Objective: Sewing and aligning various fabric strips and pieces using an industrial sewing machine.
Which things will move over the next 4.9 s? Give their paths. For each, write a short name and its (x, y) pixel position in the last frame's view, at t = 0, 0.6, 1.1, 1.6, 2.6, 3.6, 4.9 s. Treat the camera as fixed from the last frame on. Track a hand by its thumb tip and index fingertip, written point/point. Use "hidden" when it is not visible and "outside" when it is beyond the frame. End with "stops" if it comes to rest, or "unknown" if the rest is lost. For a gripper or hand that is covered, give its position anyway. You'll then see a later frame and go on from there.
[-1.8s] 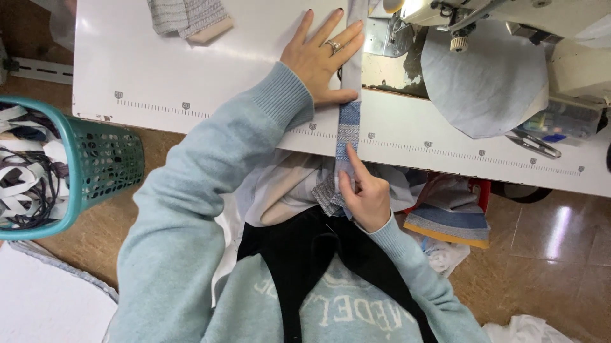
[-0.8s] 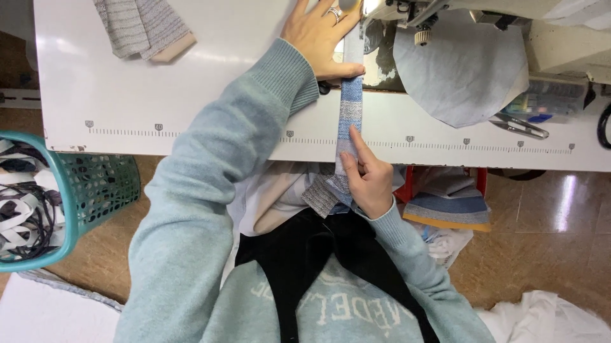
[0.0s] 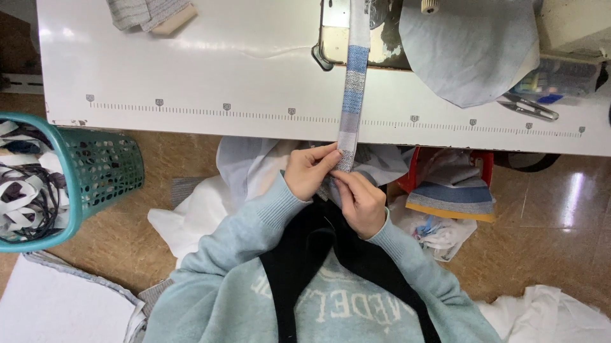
long lavender striped fabric strip: (352, 103) (356, 101) (352, 99) (355, 77) (352, 109) (352, 82) (362, 94)
left hand: (344, 152)/(343, 141) (352, 166)/(349, 166) (355, 90)/(362, 48) (356, 38)/outside (341, 157)/(343, 148) (347, 125)/(362, 99) (326, 123)/(331, 106)
right hand: (336, 177)/(329, 171) (353, 145)/(339, 138) (343, 155)/(337, 139) (336, 137)/(340, 102) (340, 181)/(351, 204) (330, 176)/(328, 159) (375, 152)/(361, 160)

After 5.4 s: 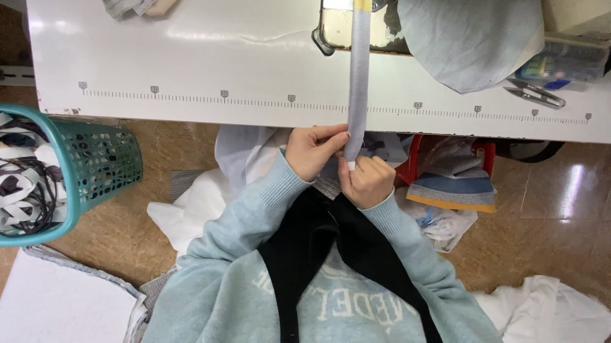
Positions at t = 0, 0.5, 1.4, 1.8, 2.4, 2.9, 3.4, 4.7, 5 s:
long lavender striped fabric strip: (359, 86) (356, 90) (355, 60) (357, 32) (358, 4) (312, 15) (286, 63) (339, 177) (339, 145)
long lavender striped fabric strip: (336, 165) (336, 165) (336, 165) (336, 165) (336, 165) (336, 165) (336, 165) (325, 114) (332, 111)
left hand: (348, 135)/(348, 125) (354, 148)/(347, 136) (348, 106)/(358, 79) (349, 68)/(361, 32) outside (316, 19)/outside (343, 136)/(335, 106) (316, 124)/(322, 110) (328, 125)/(338, 115)
right hand: (338, 159)/(351, 176) (336, 161)/(352, 174) (346, 137)/(342, 130) (350, 96)/(346, 86) (354, 51)/(349, 40) (356, 61)/(347, 58) (348, 101)/(345, 80) (346, 149)/(354, 148) (356, 115)/(365, 127)

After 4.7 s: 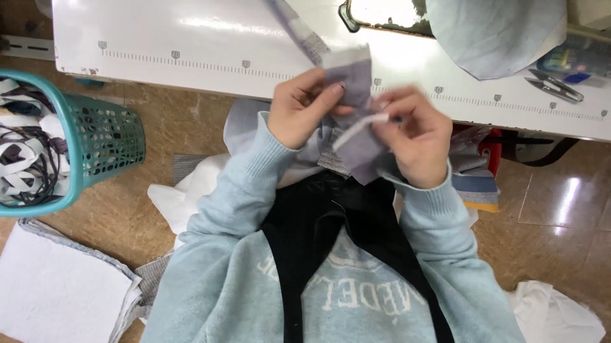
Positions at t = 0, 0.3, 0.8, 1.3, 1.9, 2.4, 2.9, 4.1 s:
long lavender striped fabric strip: (361, 145) (364, 112) (367, 102) (318, 62) (354, 47) (368, 63) (347, 17) (322, 24)
long lavender striped fabric strip: (348, 84) (357, 80) (358, 141) (309, 96) (341, 108) (350, 119) (350, 61) (349, 123)
left hand: (342, 88)/(349, 75) (355, 90)/(365, 80) (372, 106)/(370, 93) (321, 21)/(320, 26) (348, 16)/(350, 13) (345, 41)/(336, 31) (352, 69)/(357, 70) (344, 87)/(355, 87)
right hand: (371, 116)/(379, 116) (385, 80)/(392, 95) (393, 79)/(399, 90) (340, 60)/(357, 64) (382, 54)/(383, 60) (395, 52)/(400, 54) (371, 68)/(370, 56) (364, 92)/(379, 85)

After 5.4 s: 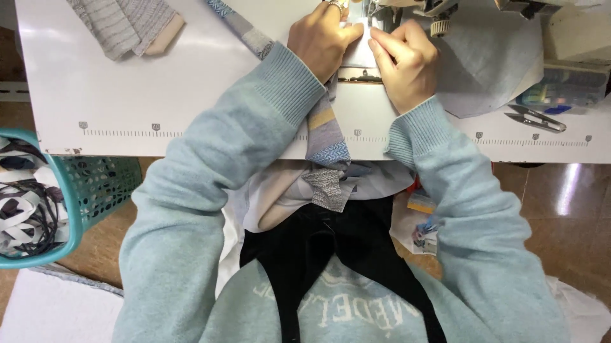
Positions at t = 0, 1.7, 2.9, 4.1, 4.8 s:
long lavender striped fabric strip: (256, 40) outside (321, 75) (338, 101) (361, 34)
long lavender striped fabric strip: (327, 133) (303, 116) (362, 153) (351, 198) (361, 148)
left hand: (350, 27)/(350, 33) outside (315, 40)/(310, 12) (344, 81)/(341, 43) outside
right hand: (373, 38)/(375, 29) (284, 129)/(312, 73) (359, 136)/(382, 133) (345, 170)/(341, 153) (342, 99)/(356, 81)

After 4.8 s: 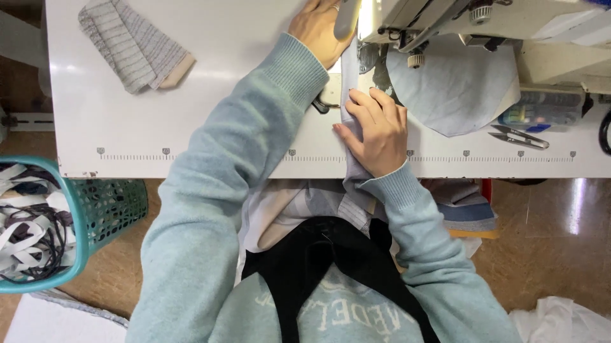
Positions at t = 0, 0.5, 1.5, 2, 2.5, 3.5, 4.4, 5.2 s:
long lavender striped fabric strip: (355, 167) (356, 161) (356, 165) (364, 151) (350, 163) (348, 178) (351, 141) (348, 154)
left hand: (354, 21)/(349, 14) (346, 9)/(338, 32) (347, 10)/(340, 25) (318, 136)/(323, 120) (342, 180)/(344, 173) (349, 141)/(358, 117) (341, 77)/(350, 53) (340, 189)/(343, 181)
right hand: (335, 123)/(348, 107) (340, 114)/(351, 99) (340, 117)/(350, 99) (351, 162)/(374, 160) (343, 189)/(357, 216) (349, 179)/(337, 169) (347, 152)/(340, 115) (339, 214)/(349, 236)

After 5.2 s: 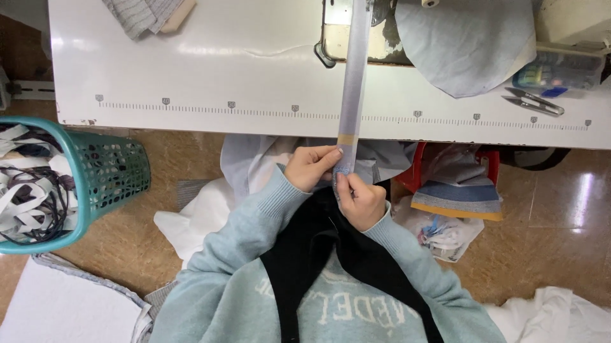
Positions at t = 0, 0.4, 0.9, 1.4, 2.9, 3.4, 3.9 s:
long lavender striped fabric strip: (350, 114) (350, 116) (348, 108) (352, 96) (353, 91) (352, 101) (348, 101)
left hand: (341, 151)/(344, 146) (345, 159)/(346, 151) (346, 154)/(328, 150) (345, 111)/(357, 82) (340, 151)/(343, 142) (346, 158)/(345, 148) (344, 170)/(341, 168)
right hand: (339, 174)/(348, 198) (342, 176)/(358, 198) (345, 164)/(333, 152) (339, 153)/(333, 141) (341, 172)/(352, 196) (345, 173)/(345, 201) (349, 162)/(342, 149)

